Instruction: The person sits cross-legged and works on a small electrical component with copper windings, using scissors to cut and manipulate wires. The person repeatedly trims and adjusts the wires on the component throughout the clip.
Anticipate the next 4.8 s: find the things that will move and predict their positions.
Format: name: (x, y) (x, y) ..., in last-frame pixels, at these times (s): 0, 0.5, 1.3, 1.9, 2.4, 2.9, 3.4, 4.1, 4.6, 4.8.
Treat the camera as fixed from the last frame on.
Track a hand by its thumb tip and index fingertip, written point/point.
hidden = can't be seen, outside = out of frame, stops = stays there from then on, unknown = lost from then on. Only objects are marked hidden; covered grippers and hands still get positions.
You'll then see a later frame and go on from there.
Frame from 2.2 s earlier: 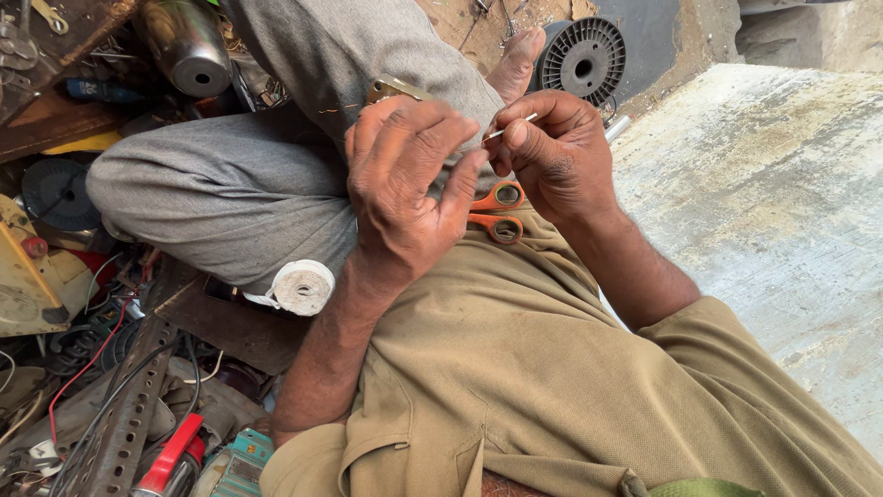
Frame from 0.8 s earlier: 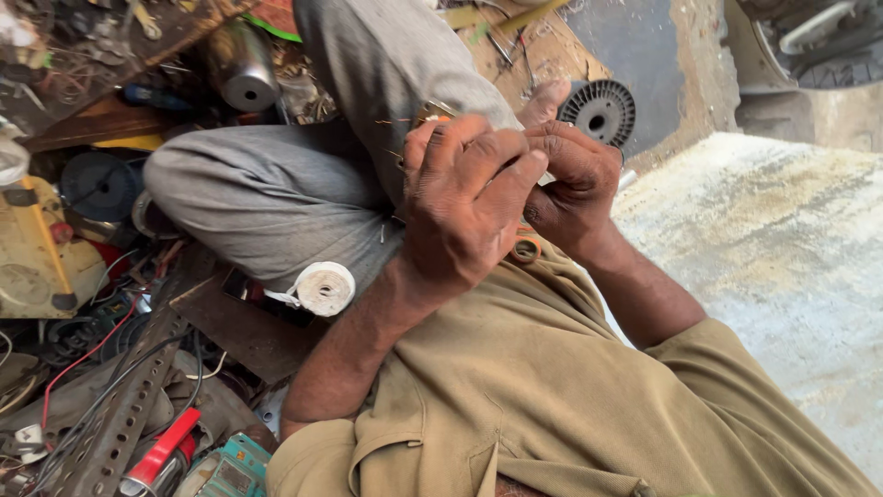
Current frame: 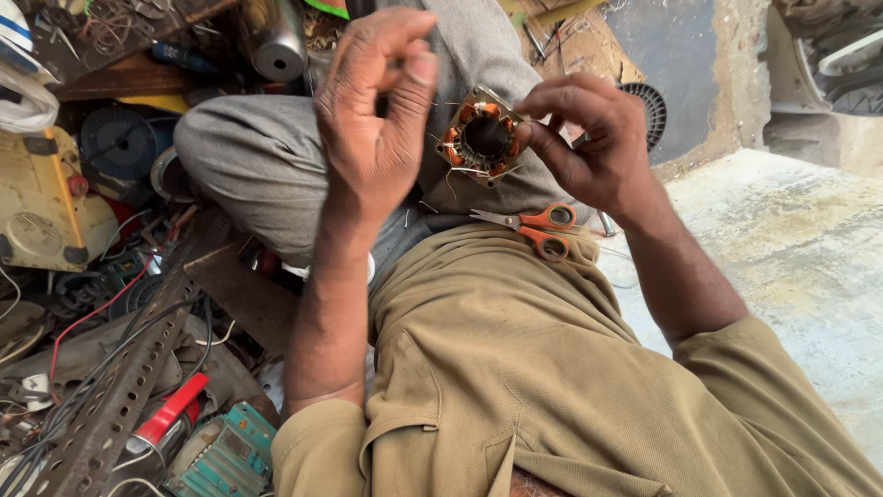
square motor stator with copper windings: (483, 135) (483, 138) (492, 138) (493, 141) (491, 146) (495, 148) (493, 150) (490, 163) stops
thin white insulating sleeve: (499, 102) (499, 101) (497, 100) (540, 144) (539, 141) (540, 144) (550, 165) (548, 173) (553, 184) (551, 182)
left hand: (437, 63)/(438, 34) (453, 112)/(447, 109) (478, 112)/(479, 108) (472, 133)/(467, 119) (465, 139)/(458, 130) (463, 151)/(452, 132) (492, 186)/(482, 172) (513, 188)/(522, 174) (509, 197)/(513, 187) (516, 192)/(490, 169)
right hand: (518, 125)/(522, 109) (506, 133)/(508, 121) (500, 125)/(508, 117) (542, 145)/(547, 146) (543, 143)/(545, 139) (560, 123)/(553, 118) (577, 135)/(573, 157) (577, 140)/(566, 162) (583, 156)/(573, 172) (581, 149)/(571, 169)

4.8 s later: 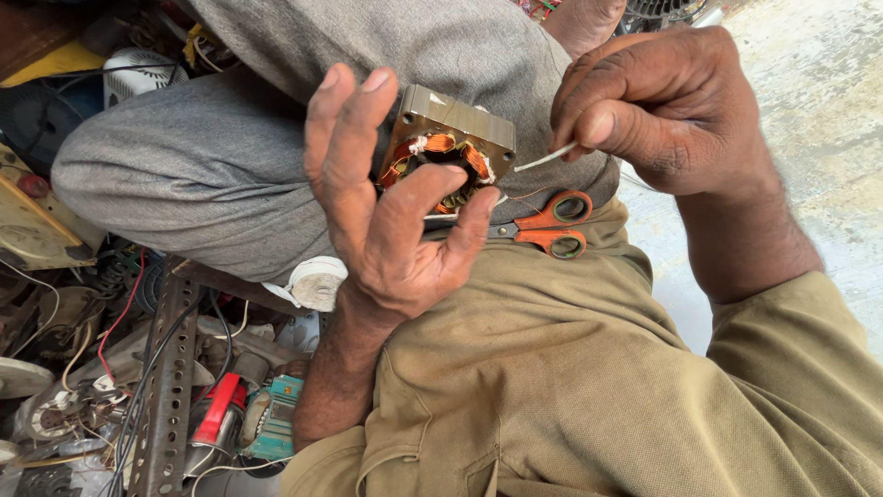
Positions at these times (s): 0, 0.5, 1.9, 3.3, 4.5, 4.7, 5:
square motor stator with copper windings: (447, 157) (450, 150) (441, 157) (441, 149) (432, 154) (415, 157) (442, 195)
thin white insulating sleeve: (545, 159) (530, 128) (494, 110) (502, 87) (462, 106) (444, 114) (482, 138)
left hand: (494, 187)/(450, 169) (483, 165)/(464, 154) (426, 231)/(408, 216) (460, 224)/(442, 209) (496, 217)/(407, 148) (458, 201)/(341, 131) (470, 263)/(360, 132)
right hand: (585, 126)/(573, 138) (560, 81)/(551, 117) (529, 93)/(513, 74) (520, 205)/(518, 199) (475, 204)/(485, 109) (465, 205)/(476, 130) (481, 252)/(505, 186)

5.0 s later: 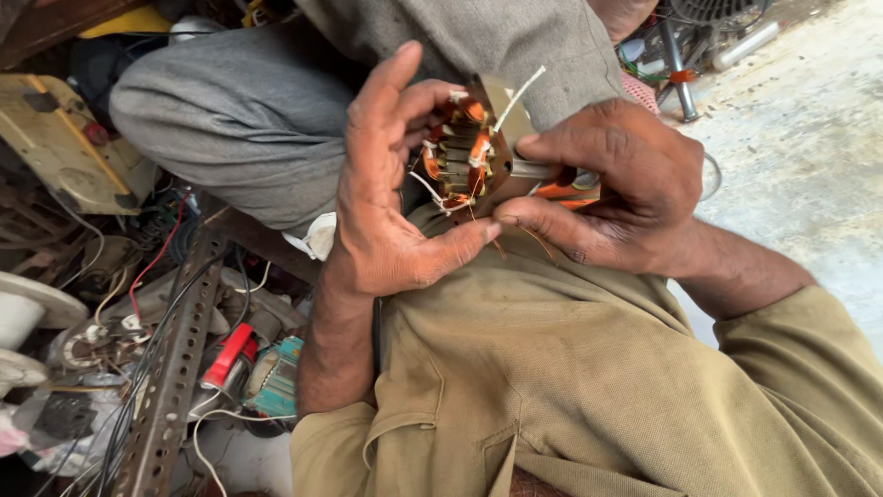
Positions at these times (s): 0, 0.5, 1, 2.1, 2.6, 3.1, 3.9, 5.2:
square motor stator with copper windings: (472, 146) (494, 140) (540, 118) (512, 143) (497, 149) (487, 146) (475, 151) (484, 152)
thin white insulating sleeve: (519, 97) (561, 82) (604, 48) (595, 107) (583, 133) (545, 187) hidden (539, 202)
left hand: (492, 225)/(400, 70) (520, 212)/(456, 57) (481, 204)/(459, 164) (500, 199)/(472, 160) (494, 206)/(486, 185) (444, 186)/(457, 172) (473, 167)/(498, 153) (495, 202)/(506, 197)
right hand: (505, 212)/(536, 141) (538, 202)/(569, 125) (588, 145)/(584, 74) (536, 200)/(569, 114) (534, 222)/(558, 135) (605, 154)/(609, 130) (523, 177)/(540, 165) (531, 137)/(551, 129)

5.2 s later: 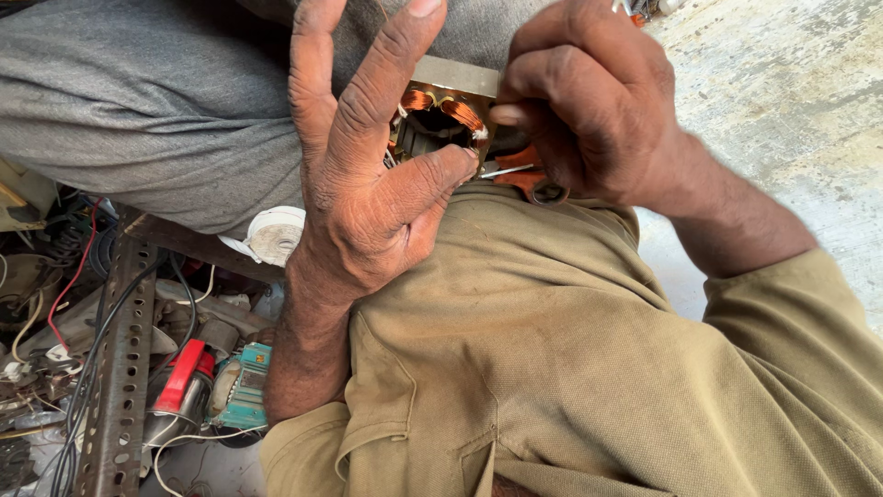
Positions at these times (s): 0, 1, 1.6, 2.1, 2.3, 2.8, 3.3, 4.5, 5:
square motor stator with copper windings: (441, 119) (436, 121) (425, 126) (426, 128) (430, 126) (429, 134) (435, 136) (443, 116) (476, 128)
thin white insulating sleeve: (508, 171) (506, 176) (486, 186) (483, 192) (480, 188) (487, 189) (482, 187) (484, 175) hidden
left hand: (459, 176)/(471, 169) (460, 139)/(444, 117) (440, 156)/(426, 125) (441, 144)/(432, 128) (443, 143)/(433, 129) (464, 184)/(433, 159) (462, 160)/(458, 152) (446, 134)/(457, 106) (466, 116)/(474, 109)
right hand: (494, 97)/(517, 86) (504, 162)/(497, 24) (480, 180)/(473, 142) (477, 189)/(479, 132) (474, 185)/(473, 138) (487, 171)/(501, 145) (487, 162)/(502, 138) (491, 138)/(506, 124) (516, 117)/(533, 93)

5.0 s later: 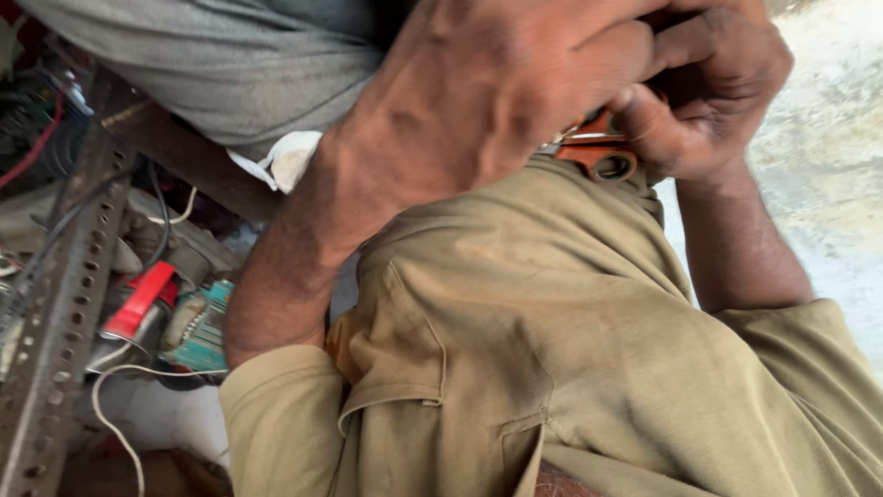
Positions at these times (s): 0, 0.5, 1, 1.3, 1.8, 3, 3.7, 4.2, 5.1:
square motor stator with copper windings: (579, 87) (593, 108) (596, 102) (567, 61) (554, 18) outside outside outside outside
left hand: (596, 64)/(603, 59) (619, 45)/(633, 45) (602, 35)/(607, 34) (561, 49)/(550, 54) (569, 126)/(554, 106) (587, 82)/(577, 74) (570, 82)/(559, 79) (585, 61)/(570, 57) (601, 43)/(574, 48)
right hand: (617, 88)/(634, 68) (640, 81)/(669, 57) (642, 76)/(670, 53) (621, 130)/(645, 89) (585, 162)/(611, 148) (634, 69)/(665, 42) (594, 52)/(604, 6) (628, 44)/(638, 37) (621, 60)/(621, 50)

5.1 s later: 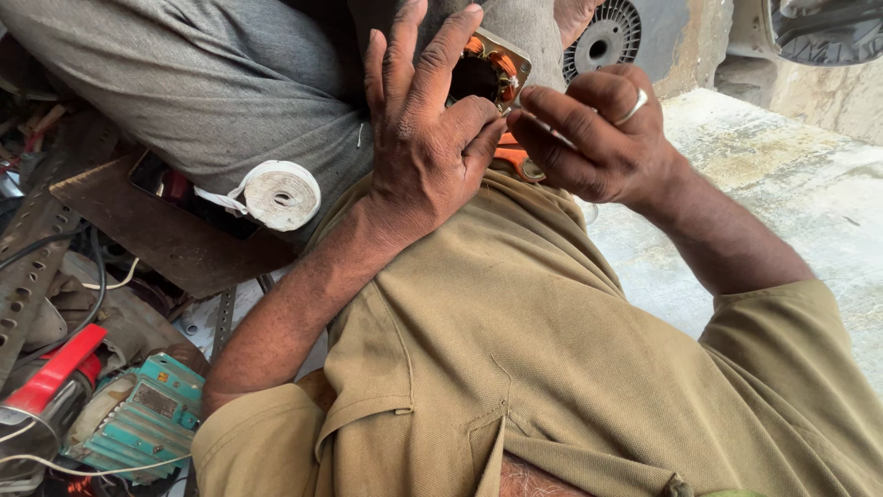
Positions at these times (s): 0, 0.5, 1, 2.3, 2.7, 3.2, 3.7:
square motor stator with copper windings: (480, 77) (483, 75) (484, 68) (491, 61) (492, 60) (489, 59) (481, 64)
left hand: (502, 123)/(484, 127) (501, 121)/(489, 123) (510, 123)/(500, 117) (513, 111)/(504, 108) (515, 113)/(502, 112) (514, 112)/(502, 109) (480, 93)/(472, 83)
right hand: (518, 130)/(516, 121) (518, 115)/(519, 99) (560, 73)/(547, 95) (526, 96)/(538, 94) (577, 70)/(597, 82) (530, 98)/(532, 81) (589, 69)/(593, 76)

